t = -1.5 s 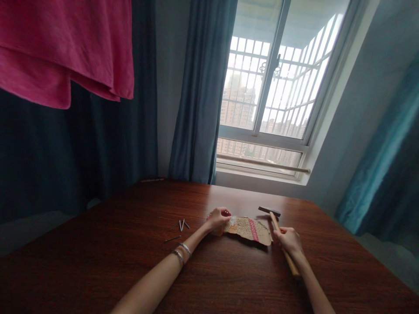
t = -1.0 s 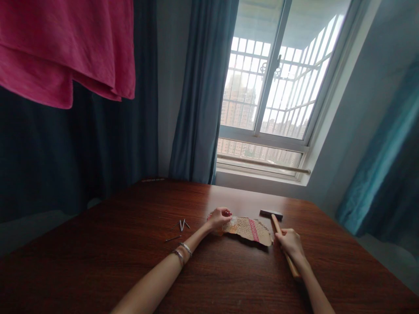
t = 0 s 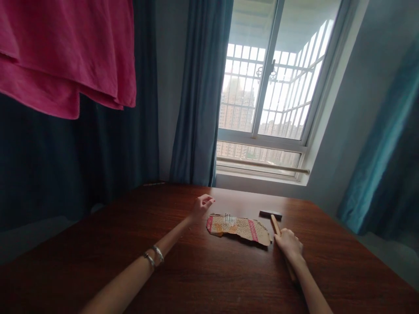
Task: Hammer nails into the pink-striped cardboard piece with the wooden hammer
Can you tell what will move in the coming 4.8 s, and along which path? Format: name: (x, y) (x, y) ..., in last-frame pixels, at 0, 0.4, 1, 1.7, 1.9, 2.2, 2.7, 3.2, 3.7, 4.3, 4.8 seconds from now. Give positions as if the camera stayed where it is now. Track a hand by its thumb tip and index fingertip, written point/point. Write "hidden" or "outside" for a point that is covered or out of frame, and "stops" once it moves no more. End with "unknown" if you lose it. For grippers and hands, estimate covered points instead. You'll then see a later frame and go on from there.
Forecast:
steel nail: hidden hidden hidden hidden hidden (224, 228) (234, 229) (234, 217) (232, 218) stops
left hand: (213, 200)/(215, 202) (180, 221)/(175, 225) (173, 226)/(173, 229) (198, 222)/(198, 224) (207, 222)/(207, 224) (224, 229)/(224, 232) (230, 228)/(232, 229) (223, 212)/(225, 202) (227, 217)/(231, 207) (229, 218)/(232, 210) (233, 217)/(232, 216)
right hand: (277, 235)/(280, 237) (274, 226)/(274, 220) (272, 227)/(272, 226) (259, 226)/(256, 225) (253, 228)/(248, 225) (239, 231)/(235, 229) (239, 230)/(236, 231) (236, 213)/(233, 215) (235, 215)/(232, 215) (234, 217)/(231, 217) (234, 219)/(231, 221)

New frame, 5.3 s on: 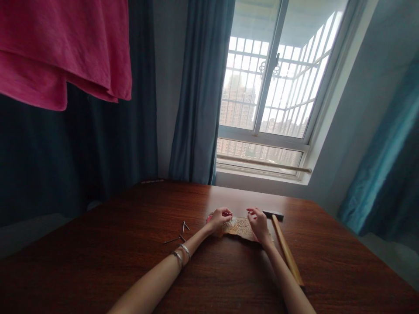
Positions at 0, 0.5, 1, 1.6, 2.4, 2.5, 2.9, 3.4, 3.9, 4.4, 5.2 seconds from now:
wooden-handled hammer: (282, 239) (282, 239) (282, 238) (260, 230) (256, 232) stops
right hand: (251, 214)/(246, 211) (279, 230)/(283, 231) (279, 231)/(281, 236) (257, 223)/(253, 227) (252, 225)/(247, 230) (252, 226)/(247, 230) (253, 224)/(247, 227) (252, 225)/(247, 228) (252, 224)/(246, 228) (251, 224)/(246, 228) (253, 223)/(248, 230)

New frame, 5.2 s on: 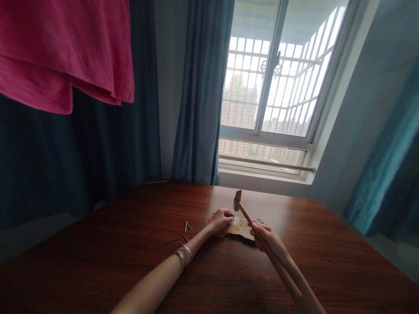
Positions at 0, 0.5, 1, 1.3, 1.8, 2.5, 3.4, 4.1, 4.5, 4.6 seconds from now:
wooden-handled hammer: (257, 233) (281, 234) (282, 239) stops
dark steel nail: (174, 241) (174, 241) (174, 241) (174, 241) (174, 241) hidden hidden (228, 242) (229, 243) (233, 236)
left hand: (234, 218)/(234, 217) (233, 218)/(234, 217) (234, 219)/(234, 216) (234, 219)/(233, 210) (233, 208)/(231, 200) (173, 238)/(173, 239) (182, 231)/(183, 233) (224, 247)/(225, 247) (226, 250)/(227, 249) (225, 245)/(231, 240)
right hand: (254, 223)/(250, 230) (274, 226)/(273, 231) (279, 233)/(277, 235) (278, 235)/(279, 239) (277, 230)/(282, 234) (278, 227)/(278, 229) (276, 225)/(275, 224) (230, 241)/(229, 248) (232, 240)/(230, 246) (235, 234)/(233, 238)

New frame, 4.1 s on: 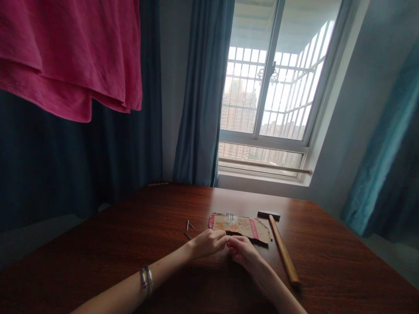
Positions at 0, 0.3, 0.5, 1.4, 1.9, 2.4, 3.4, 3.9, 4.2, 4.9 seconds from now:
wooden-handled hammer: (278, 240) (278, 240) (278, 240) (278, 240) (278, 240) (278, 240) (279, 238) (273, 226) (260, 225) (255, 226)
dark steel nail: (227, 239) (229, 239) (232, 233) (234, 218) stops
left hand: (224, 242)/(225, 243) (225, 245)/(227, 244) (224, 240)/(230, 236) (218, 221)/(223, 216) (235, 216)/(234, 208) (236, 216)/(235, 215) stops
right hand: (229, 236)/(228, 243) (231, 235)/(229, 241) (234, 229)/(232, 234) (235, 215)/(233, 215) (235, 216)/(233, 218) (235, 218)/(232, 219) (275, 232)/(278, 233) (266, 215)/(266, 218) (254, 215)/(253, 219) (249, 218)/(248, 223)

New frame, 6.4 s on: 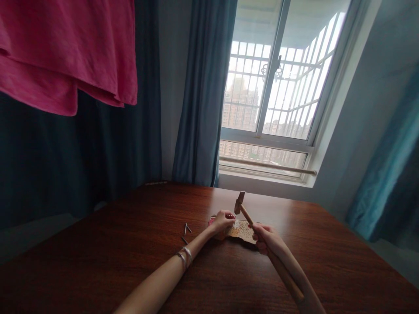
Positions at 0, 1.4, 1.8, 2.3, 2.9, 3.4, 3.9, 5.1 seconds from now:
wooden-handled hammer: (259, 234) (258, 234) (274, 233) (283, 239) (283, 241) (284, 244) stops
left hand: (235, 221)/(235, 220) (234, 221)/(235, 220) (234, 221)/(235, 220) (235, 221)/(235, 220) (235, 221)/(235, 220) (235, 221)/(235, 220) (231, 205)/(232, 205) (182, 231)/(184, 232)
right hand: (252, 223)/(250, 229) (253, 224)/(250, 229) (268, 228)/(266, 229) (281, 235)/(278, 237) (282, 238)/(281, 238) (281, 236)/(286, 234) (281, 230)/(280, 219) (275, 231)/(270, 223)

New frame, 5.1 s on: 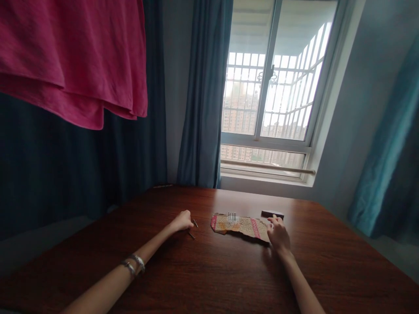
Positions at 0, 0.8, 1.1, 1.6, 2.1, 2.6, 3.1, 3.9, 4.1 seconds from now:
steel nail: (191, 219) (236, 230) (237, 230) (242, 215) (238, 217) stops
left hand: (189, 226)/(190, 227) (236, 230)/(236, 233) (238, 231)/(237, 233) (225, 223)/(225, 226) (227, 225)/(226, 228) (226, 219)/(225, 213) (228, 202)/(231, 203) (238, 215)/(237, 215) (238, 216)/(237, 215)
right hand: (271, 224)/(267, 218) (240, 226)/(237, 226) (239, 228)/(237, 229) (243, 212)/(241, 213) (239, 214)/(237, 214) (238, 215)/(236, 215) (239, 215)/(236, 216) (239, 218)/(235, 219) (241, 217)/(238, 215)

